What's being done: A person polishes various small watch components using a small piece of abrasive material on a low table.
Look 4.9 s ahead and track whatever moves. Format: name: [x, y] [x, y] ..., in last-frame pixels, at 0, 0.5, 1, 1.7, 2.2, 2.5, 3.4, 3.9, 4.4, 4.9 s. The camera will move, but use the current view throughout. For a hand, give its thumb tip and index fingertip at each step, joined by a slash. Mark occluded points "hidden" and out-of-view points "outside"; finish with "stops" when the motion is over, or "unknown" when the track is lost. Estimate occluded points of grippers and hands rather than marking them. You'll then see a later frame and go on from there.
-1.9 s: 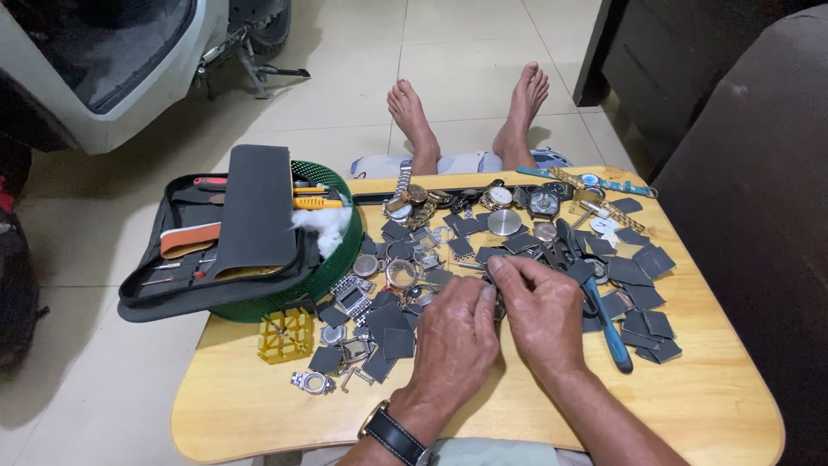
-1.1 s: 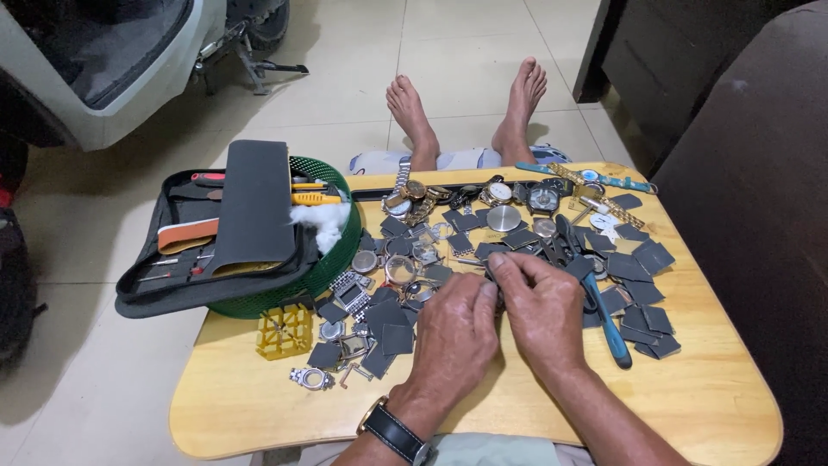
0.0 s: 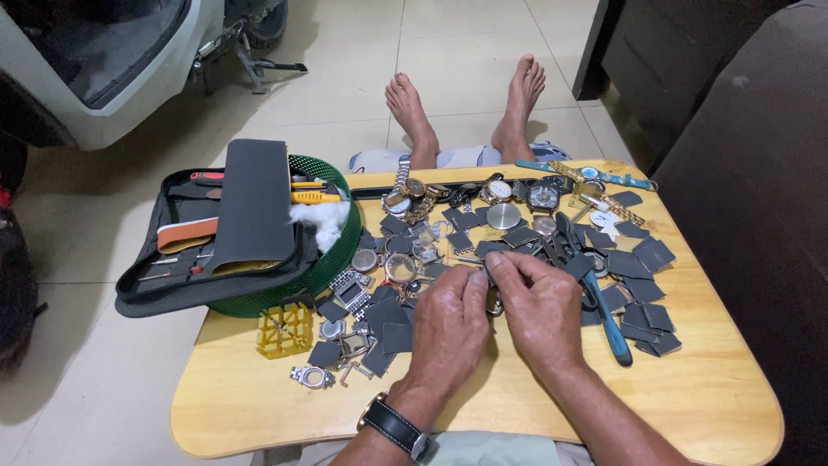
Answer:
left hand: [481, 279]/[487, 299] [488, 285]/[485, 316] [490, 286]/[488, 314] [491, 285]/[490, 309] [482, 281]/[483, 305] stops
right hand: [494, 265]/[492, 258] [497, 260]/[493, 262] [500, 261]/[499, 258] [500, 262]/[493, 251] [494, 267]/[488, 257] [496, 266]/[489, 256] [495, 262]/[496, 276] [497, 263]/[500, 277] [503, 260]/[506, 272] [497, 266]/[493, 275]

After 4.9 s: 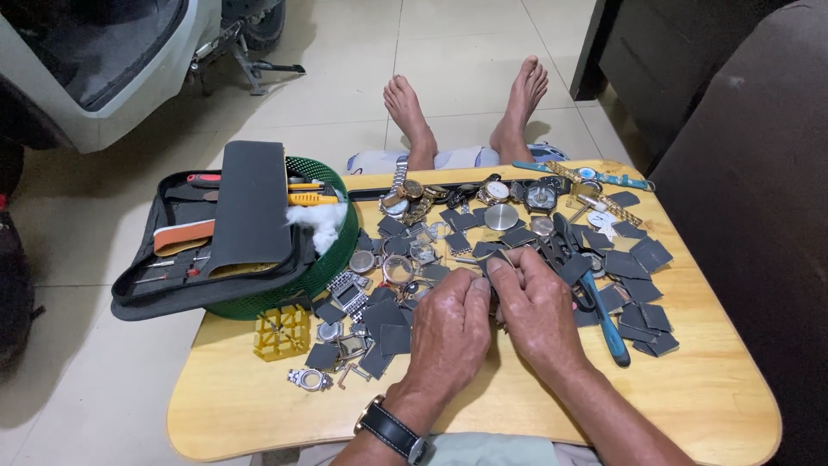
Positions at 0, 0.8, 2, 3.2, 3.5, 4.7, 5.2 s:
left hand: [480, 285]/[480, 308] [483, 285]/[485, 304] [477, 281]/[481, 298] [482, 287]/[491, 286] [485, 287]/[492, 290] [476, 285]/[483, 300] [471, 283]/[479, 297]
right hand: [495, 268]/[491, 277] [493, 267]/[488, 274] [495, 274]/[491, 264] [499, 263]/[498, 265] [500, 267]/[507, 257] [495, 262]/[489, 277] [493, 267]/[494, 264]

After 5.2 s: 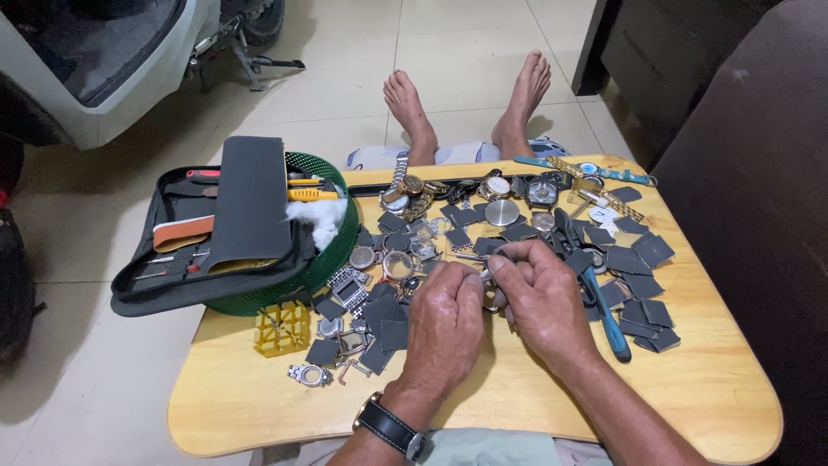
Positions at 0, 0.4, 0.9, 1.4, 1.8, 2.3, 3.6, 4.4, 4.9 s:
right hand: [494, 264]/[495, 261] [496, 261]/[495, 252] [494, 261]/[490, 263] [494, 262]/[490, 264] [494, 259]/[488, 262] [493, 258]/[487, 261] [492, 257]/[485, 281] [496, 269]/[493, 264] [500, 267]/[495, 263]

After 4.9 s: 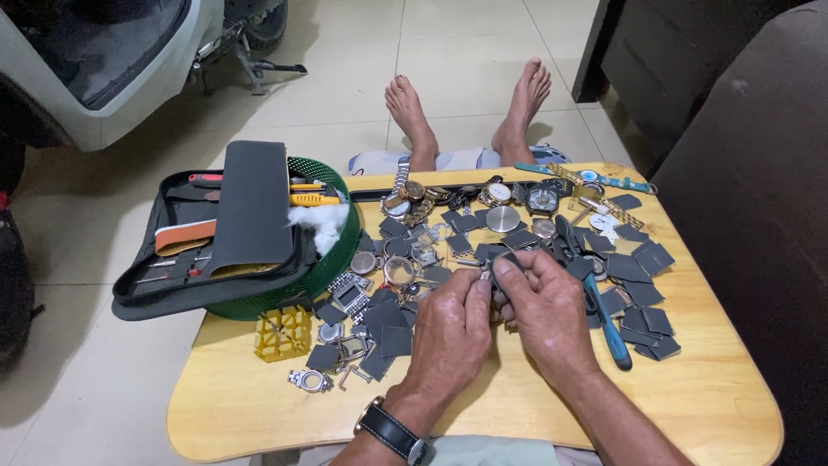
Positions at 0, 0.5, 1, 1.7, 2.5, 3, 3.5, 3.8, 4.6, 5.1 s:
round silver watch case: [494, 295] [495, 297] [487, 288] [484, 290] [469, 273] [469, 275] [459, 277] [459, 279] [466, 285] [454, 265]
small dark sandpaper square: [505, 264] [495, 271] [493, 260] [494, 256] [534, 307] [534, 307] hidden hidden hidden hidden
teal and black toothbrush: [596, 295] [596, 295] [596, 295] [596, 295] [595, 275] [573, 248] [505, 297] [517, 288] [509, 295] [503, 305]
left hand: [484, 286]/[492, 298] [484, 286]/[494, 299] [470, 272]/[486, 286] [459, 273]/[478, 281] [446, 264]/[462, 272] [449, 265]/[459, 268] [437, 268]/[453, 253] [440, 275]/[450, 256] [462, 273]/[468, 267] [429, 264]/[439, 244]
right hand: [500, 271]/[494, 267] [496, 274]/[496, 269] [496, 260]/[491, 266] [500, 263]/[503, 255] [589, 282]/[605, 254] [586, 260]/[578, 241] [518, 308]/[513, 298] [527, 300]/[528, 285] [519, 306]/[515, 288] [517, 321]/[510, 300]

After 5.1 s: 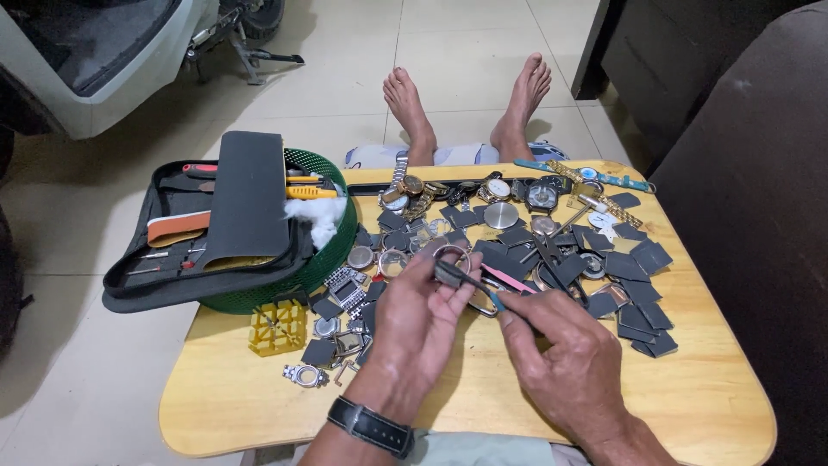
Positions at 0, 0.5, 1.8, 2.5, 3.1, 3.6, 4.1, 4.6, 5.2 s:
round silver watch case: [452, 263] [451, 270] [430, 275] [443, 277] stops
teal and black toothbrush: [501, 304] [504, 302] [488, 312] [500, 305] [515, 290] [492, 305] [516, 289] [507, 294] [500, 308]
left hand: [426, 262]/[436, 241] [430, 259]/[437, 241] [394, 244]/[434, 251] [440, 265]/[455, 258] [406, 258]/[439, 256] [400, 258]/[438, 255] [418, 258]/[436, 259] [416, 257]/[436, 264] [409, 267]/[433, 258]
right hand: [514, 320]/[507, 299] [516, 316]/[511, 297] [499, 327]/[493, 311] [510, 318]/[503, 297] [525, 301]/[521, 285] [504, 318]/[498, 299] [522, 304]/[519, 289] [520, 308]/[516, 296] [515, 322]/[509, 308]

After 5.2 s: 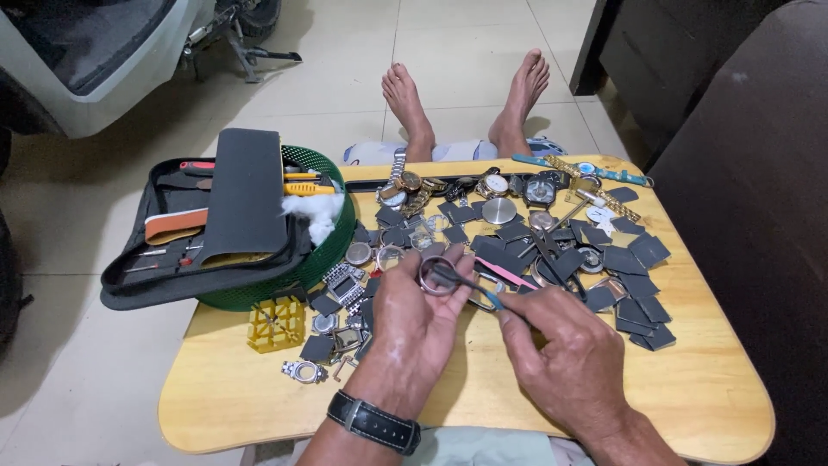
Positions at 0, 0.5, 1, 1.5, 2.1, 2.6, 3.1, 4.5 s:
round silver watch case: [437, 276] [434, 274] [437, 276] [453, 286] [460, 287] [482, 294] stops
small dark sandpaper square: hidden hidden [527, 302] [527, 302] [531, 290] [504, 284] [489, 283] [488, 270]
teal and black toothbrush: [498, 303] [513, 288] [487, 318] [548, 250] [555, 266] [586, 282] stops
left hand: [407, 263]/[431, 254] [413, 264]/[436, 264] [404, 247]/[445, 247] [446, 254]/[456, 260] [449, 268]/[462, 266] [491, 284]/[495, 269] [472, 281]/[483, 263] [469, 279]/[476, 284]
right hand: [513, 317]/[507, 303] [522, 304]/[520, 288] [502, 334]/[493, 316] [550, 255]/[553, 245] [545, 294]/[542, 298] [518, 269]/[517, 260] [496, 279]/[499, 270] [493, 266]/[492, 246]

